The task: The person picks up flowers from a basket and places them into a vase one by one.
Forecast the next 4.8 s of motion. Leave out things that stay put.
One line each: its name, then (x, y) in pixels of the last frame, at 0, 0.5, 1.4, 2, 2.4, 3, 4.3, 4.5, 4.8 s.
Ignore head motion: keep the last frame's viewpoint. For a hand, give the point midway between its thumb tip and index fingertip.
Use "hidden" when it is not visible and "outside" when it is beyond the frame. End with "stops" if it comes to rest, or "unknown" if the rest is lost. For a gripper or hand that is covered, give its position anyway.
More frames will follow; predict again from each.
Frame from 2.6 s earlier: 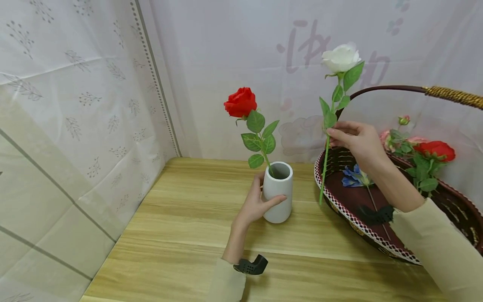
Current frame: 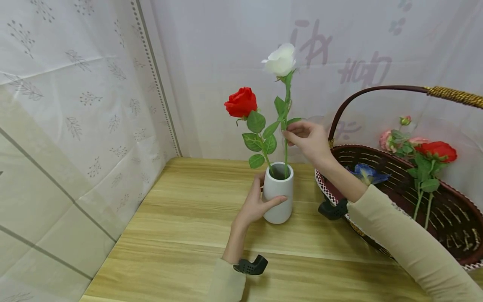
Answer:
white rose with leafy stem: (286, 107) (279, 116) (273, 124) (271, 128) stops
right hand: (279, 131) (276, 140) (273, 152) (270, 158) (271, 158) (277, 159) (302, 166) (310, 164) (319, 160)

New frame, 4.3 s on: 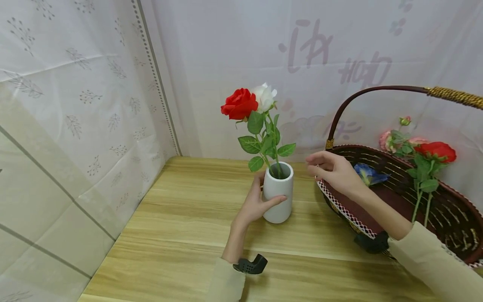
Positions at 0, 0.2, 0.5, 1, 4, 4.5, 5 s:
right hand: (302, 165) (309, 164) (319, 160) (339, 158) unknown

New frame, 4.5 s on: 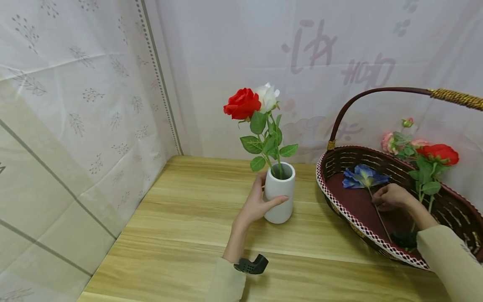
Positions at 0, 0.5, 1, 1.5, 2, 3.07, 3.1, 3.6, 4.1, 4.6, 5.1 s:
blue iris with thin stem: hidden (367, 177) (368, 169) (373, 158) (381, 146) (365, 136) (365, 136) (353, 132) (345, 118) (341, 106) (340, 90)

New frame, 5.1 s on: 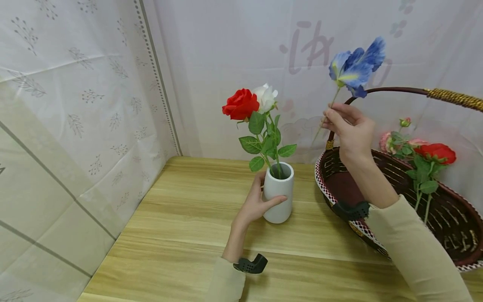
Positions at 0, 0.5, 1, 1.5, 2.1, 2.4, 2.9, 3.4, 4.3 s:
blue iris with thin stem: (337, 91) (328, 92) (318, 102) (308, 113) (302, 123) (298, 127) (292, 131) (287, 135) (289, 136)
right hand: (323, 107) (312, 109) (304, 118) (297, 128) (291, 139) (289, 142) (283, 148) (279, 151) (279, 154)

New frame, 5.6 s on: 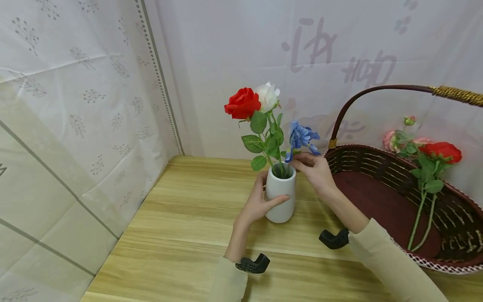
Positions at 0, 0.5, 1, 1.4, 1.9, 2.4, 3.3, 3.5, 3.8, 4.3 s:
right hand: (286, 160) (289, 162) (290, 166) (293, 173) (301, 178) (318, 177) (356, 173) (371, 169) (380, 166) (399, 160)

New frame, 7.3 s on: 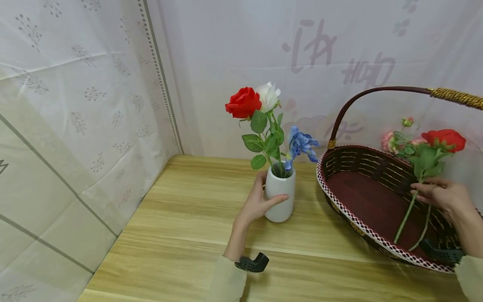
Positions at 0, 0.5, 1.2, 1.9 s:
red rose with leafy stem: hidden (429, 157) (433, 149) (412, 146)

